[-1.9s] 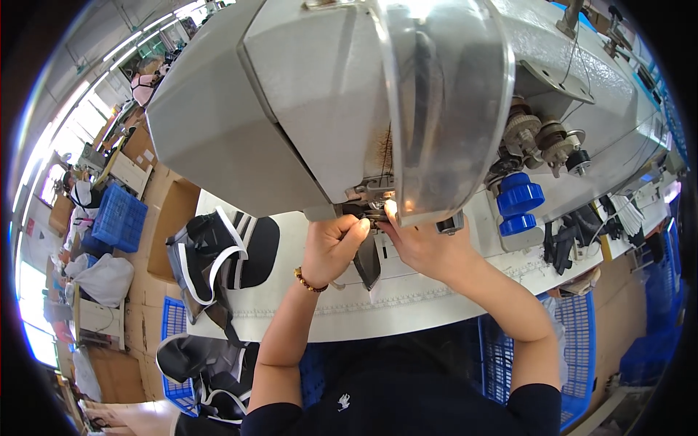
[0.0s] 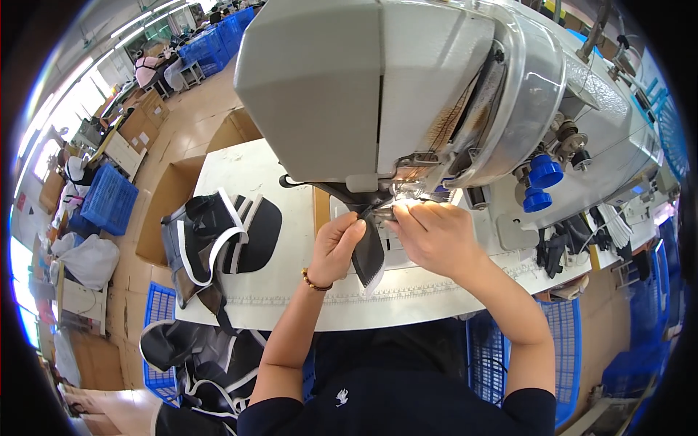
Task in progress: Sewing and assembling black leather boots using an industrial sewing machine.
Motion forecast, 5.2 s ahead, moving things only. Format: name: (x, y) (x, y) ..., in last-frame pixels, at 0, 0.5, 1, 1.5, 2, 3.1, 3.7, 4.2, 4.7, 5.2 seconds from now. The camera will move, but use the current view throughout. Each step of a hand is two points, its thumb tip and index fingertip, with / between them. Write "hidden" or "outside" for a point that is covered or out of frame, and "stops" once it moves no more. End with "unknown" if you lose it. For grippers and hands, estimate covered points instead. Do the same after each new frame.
small metal scissors: (390, 213) (387, 209) (388, 211) (381, 211) (380, 211) (379, 222) (369, 217) (392, 214) (376, 222) (370, 223)
left hand: (363, 222)/(359, 238) (366, 227)/(363, 235) (355, 232)/(354, 243) (356, 233)/(357, 243) (359, 233)/(359, 245) (336, 239)/(355, 228) (337, 244)/(353, 231) (361, 219)/(351, 249) (361, 224)/(351, 245) (363, 226)/(356, 246)
right hand: (396, 225)/(405, 213) (399, 218)/(403, 203) (405, 224)/(406, 211) (397, 222)/(395, 206) (396, 220)/(394, 204) (397, 233)/(395, 217) (391, 225)/(385, 210) (407, 227)/(408, 207) (392, 231)/(395, 217) (398, 226)/(394, 214)

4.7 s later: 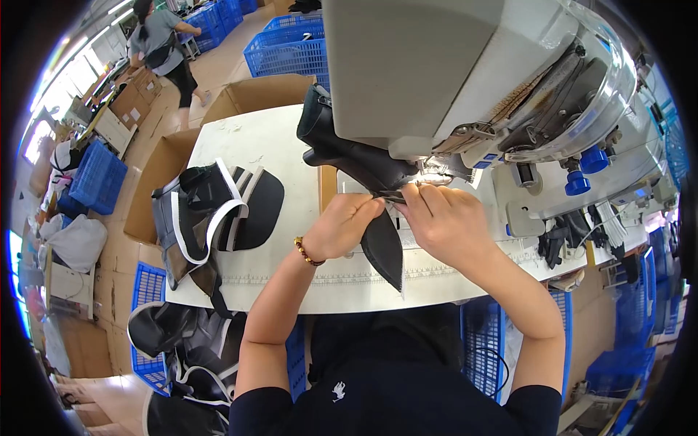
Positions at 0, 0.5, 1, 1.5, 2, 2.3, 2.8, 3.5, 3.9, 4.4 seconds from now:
black leather workpiece with pointed panel: (383, 220) (384, 222) (377, 223) (371, 220) (373, 223) (366, 220) (372, 223) (372, 227) stops
small metal scissors: (396, 198) (390, 199) (388, 202) (389, 204) (381, 202) (387, 209) (381, 209) (381, 216) (384, 221) (375, 217)
left hand: (378, 200)/(365, 222) (381, 202)/(371, 223) (370, 208)/(365, 233) (365, 214)/(363, 239) (366, 215)/(361, 237) (355, 221)/(367, 242) (363, 225)/(370, 250) (360, 235)/(367, 262) (338, 240)/(356, 255) (349, 241)/(365, 259)
right hand: (411, 208)/(417, 193) (419, 204)/(416, 190) (418, 212)/(415, 195) (421, 218)/(413, 196) (412, 206)/(409, 195) (417, 222)/(414, 205) (410, 220)/(407, 204) (411, 225)/(406, 209) (407, 231)/(412, 223) (403, 219)/(405, 213)

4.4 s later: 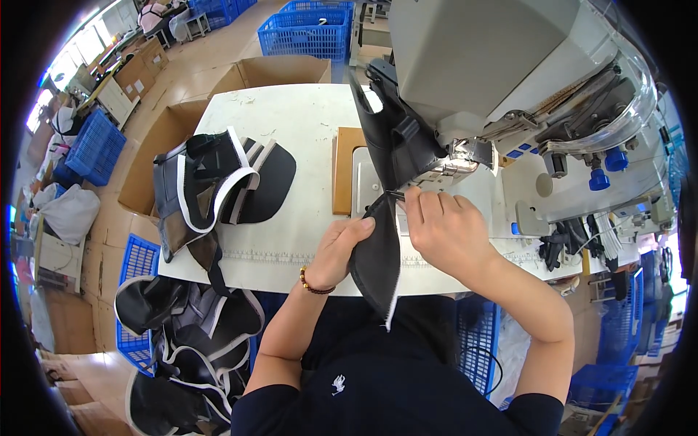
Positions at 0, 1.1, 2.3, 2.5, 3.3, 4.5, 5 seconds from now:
black leather workpiece with pointed panel: (384, 209) (375, 208) (394, 189) (391, 180) (402, 187) (460, 239) (466, 247)
small metal scissors: (398, 196) (395, 211) (508, 191) (477, 173) (478, 208) hidden hidden
left hand: (368, 218)/(381, 239) (337, 229)/(358, 244) (367, 177)/(300, 102) (359, 127)/(337, 104) (370, 185)/(344, 140) (434, 182)/(416, 184) (434, 179)/(423, 184)
right hand: (426, 201)/(428, 195) (424, 225)/(425, 211) (487, 184)/(503, 172) (466, 167)/(470, 161) (461, 176)/(461, 169) (455, 189)/(462, 169) (452, 195)/(452, 183)

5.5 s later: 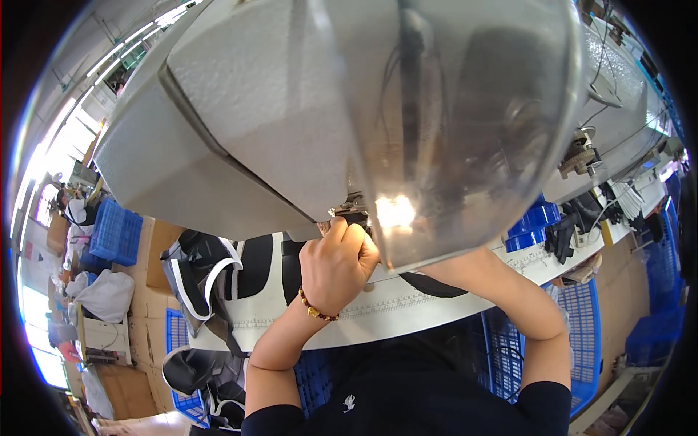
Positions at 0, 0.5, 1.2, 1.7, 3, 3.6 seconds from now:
black leather workpiece with pointed panel: (425, 284) (426, 287) (294, 278) (335, 241) (409, 259) (408, 267)
left hand: (363, 240)/(355, 249) (363, 238)/(353, 250) (359, 240)/(348, 254) (338, 225)/(327, 235) unknown
right hand: (412, 239)/(402, 226) (396, 230)/(395, 222) (386, 246)/(396, 237) (368, 237)/(375, 231) (362, 207)/(381, 198) (384, 220)/(401, 207)

